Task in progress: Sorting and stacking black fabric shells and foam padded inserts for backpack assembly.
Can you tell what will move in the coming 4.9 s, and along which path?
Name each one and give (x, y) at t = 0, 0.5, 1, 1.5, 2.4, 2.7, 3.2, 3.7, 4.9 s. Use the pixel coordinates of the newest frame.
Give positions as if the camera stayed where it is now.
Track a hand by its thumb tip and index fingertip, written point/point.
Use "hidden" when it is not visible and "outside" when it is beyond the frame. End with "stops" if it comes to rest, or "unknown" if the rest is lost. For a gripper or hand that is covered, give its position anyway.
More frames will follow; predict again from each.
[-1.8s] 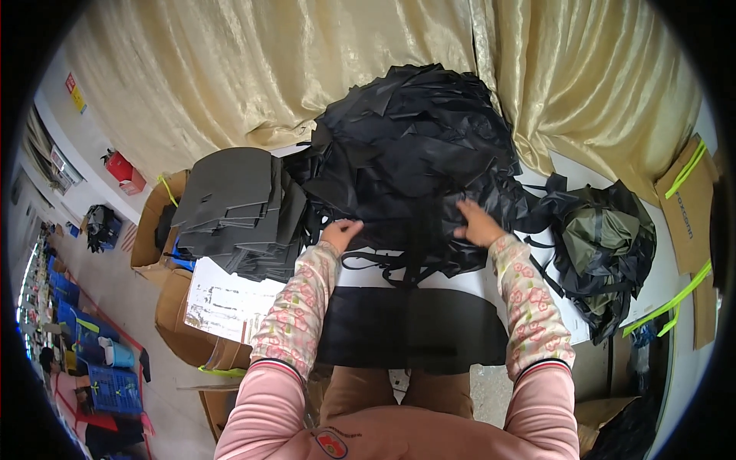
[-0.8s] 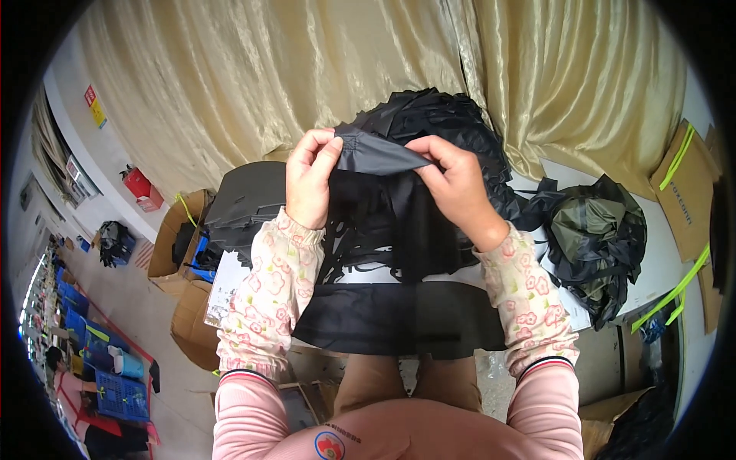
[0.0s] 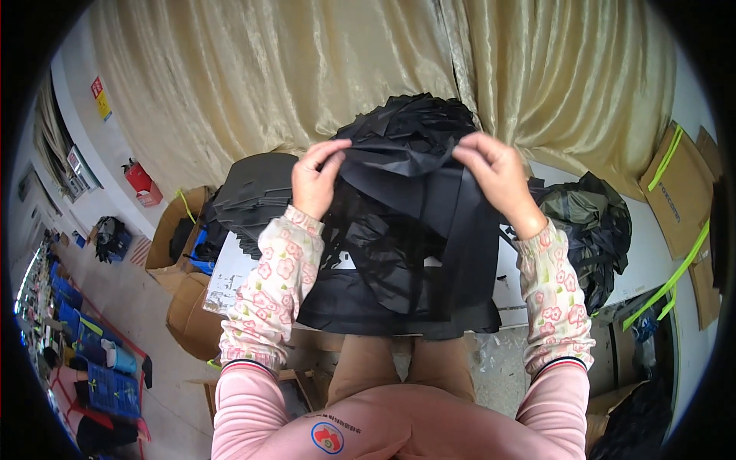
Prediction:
black fabric shell with strap: (431, 207) (383, 220) (434, 186) (457, 228) (412, 211) (409, 288) (410, 299) (419, 303) (390, 306)
black fabric shell with strap: hidden hidden (359, 246) (392, 183) (416, 183) stops
left hand: (339, 158)/(345, 145) (364, 140)/(386, 111) (373, 260)/(347, 247) (394, 128)/(400, 132) (329, 264)/(325, 258) (318, 297)/(320, 288) (349, 301)/(342, 276) (342, 301)/(347, 290) (305, 321)/(310, 313)
right hand: (454, 158)/(455, 155) (363, 172)/(391, 129) (493, 80)/(489, 79) (500, 153)/(489, 145) (509, 129)/(502, 138) (511, 278)/(510, 284) (514, 303)/(511, 313) (509, 314)/(511, 303) (466, 331)/(463, 306)

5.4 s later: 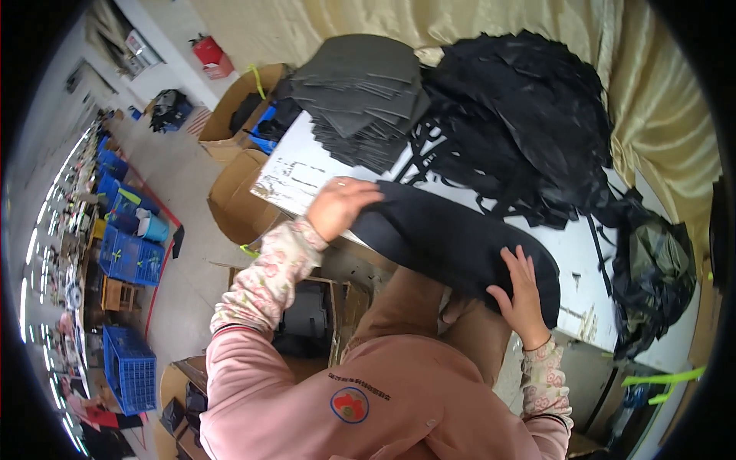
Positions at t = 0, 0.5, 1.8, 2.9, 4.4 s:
gray foam insert: (357, 60) (374, 63) (519, 205) (526, 276) (540, 276)
left hand: (361, 206)/(379, 199) (369, 102)/(359, 64) (474, 229)/(501, 211) (325, 175)/(319, 167) (505, 317)/(513, 327)
right hand: (488, 294)/(502, 253) (458, 219)/(454, 220) (482, 189)/(483, 185) (546, 301)/(548, 296) (557, 302)/(565, 291)

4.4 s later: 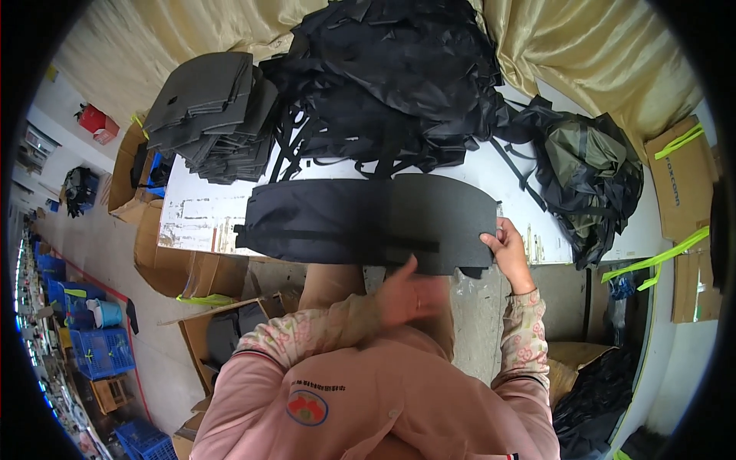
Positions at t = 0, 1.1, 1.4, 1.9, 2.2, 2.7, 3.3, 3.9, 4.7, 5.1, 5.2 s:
black fabric shell with strap: (403, 83) (399, 80) (369, 72) (308, 75) (394, 97) (376, 224) (368, 224) (339, 218) stops
gray foam insert: (201, 87) (201, 87) (201, 87) (201, 87) (201, 87) (201, 87) (201, 87) (201, 87) (216, 75) (209, 78) (220, 68)
left hand: (426, 276)/(441, 281) (383, 185)/(367, 148) (368, 148)/(323, 120) (341, 153)/(327, 141) (231, 189)/(226, 180) (284, 249)/(289, 241) (275, 251)/(280, 240) (267, 218)/(279, 201) (210, 112)/(205, 83) (217, 101)/(211, 80) (214, 88)/(211, 72)
right hand: (484, 238)/(489, 224) (430, 50)/(425, 32) outside outside (504, 68)/(502, 34) (485, 229)/(491, 216) (430, 273)/(426, 235) (399, 254)/(395, 208) (360, 181)/(347, 192) (355, 180)/(348, 193) (360, 182)/(354, 192)

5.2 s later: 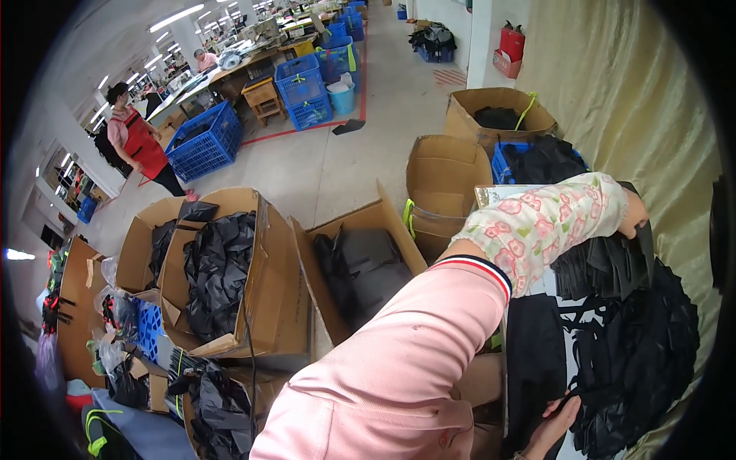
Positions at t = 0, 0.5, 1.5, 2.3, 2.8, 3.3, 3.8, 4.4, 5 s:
gray foam insert: (641, 230) (620, 419) (568, 418) (525, 450) (544, 446) (543, 438) (535, 449) stops
left hand: (630, 236)/(637, 223) (599, 401)/(615, 405) (593, 332)/(608, 319) (497, 424)/(489, 425) (531, 448)/(534, 449) (521, 441)/(522, 448) outside (483, 451)/(518, 450) outside/(517, 452)
right hand: (579, 393)/(569, 388) (608, 392)/(607, 390) outside/(555, 454) outside outside outside outside outside outside

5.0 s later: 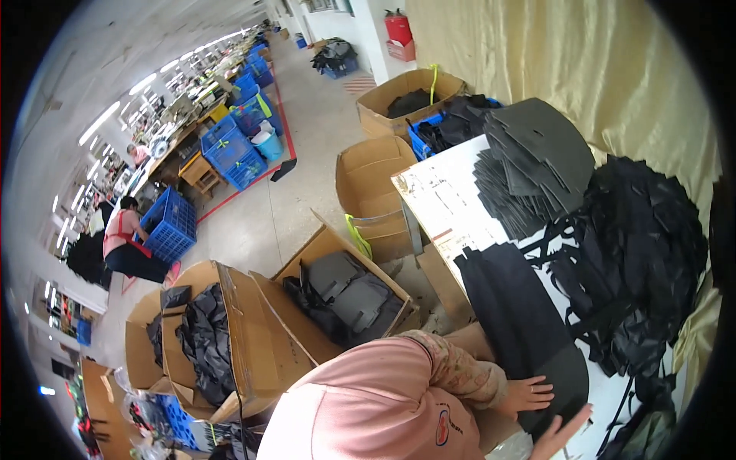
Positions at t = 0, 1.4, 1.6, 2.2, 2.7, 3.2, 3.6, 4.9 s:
black fabric shell with strap: hidden (631, 281) (640, 292) (671, 297) (672, 271) (683, 320) (684, 332) (681, 364)
left hand: (511, 427)/(549, 404) (533, 333)/(544, 326) (562, 325)/(576, 314) (630, 272)/(631, 269) (655, 221)/(652, 220) (686, 269)/(688, 245) (640, 299)/(642, 300) (659, 316)/(674, 293)
right hand: (559, 415)/(587, 407) (615, 309)/(620, 309) (641, 310)/(645, 314) (709, 257)/(707, 271) (683, 271)/(680, 277) (704, 260)/(711, 238) (708, 272)/(712, 258) unknown

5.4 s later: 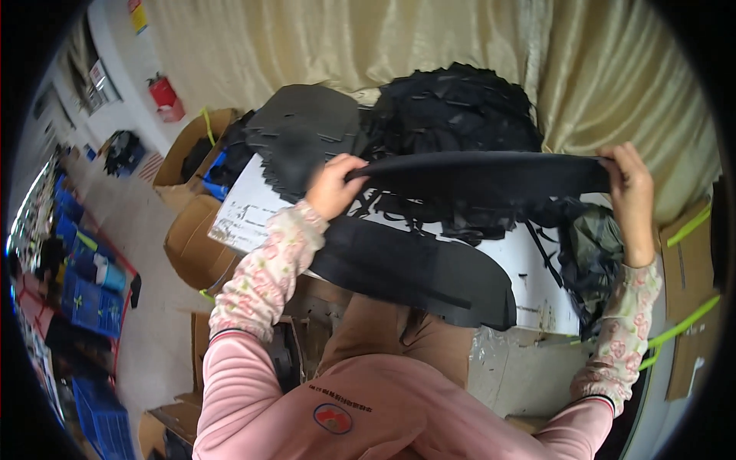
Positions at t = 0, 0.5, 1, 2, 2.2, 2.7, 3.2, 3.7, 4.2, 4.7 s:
black fabric shell with strap: (483, 178) (433, 269) (429, 271) (422, 262) stops
gray foam insert: (305, 113) (305, 113) (305, 113) (305, 113) (311, 110) (425, 184) (453, 240) (449, 254) (470, 286) (465, 281)
left hand: (365, 180)/(366, 169) (330, 257)/(341, 250) (334, 261)/(342, 249) (309, 148)/(304, 114) (280, 143)/(285, 118) (381, 222)/(390, 203) (383, 244)/(422, 227) (325, 205)/(324, 183) (351, 275)/(355, 277) (454, 300)/(459, 295)
right hand: (611, 163)/(609, 156) (510, 318)/(505, 311) (450, 343)/(456, 307) (400, 248)/(392, 240) (402, 245)/(395, 242) (405, 234)/(404, 231) (447, 267)/(449, 232) (490, 283)/(489, 267) (500, 304)/(501, 295) (497, 301)/(499, 293)

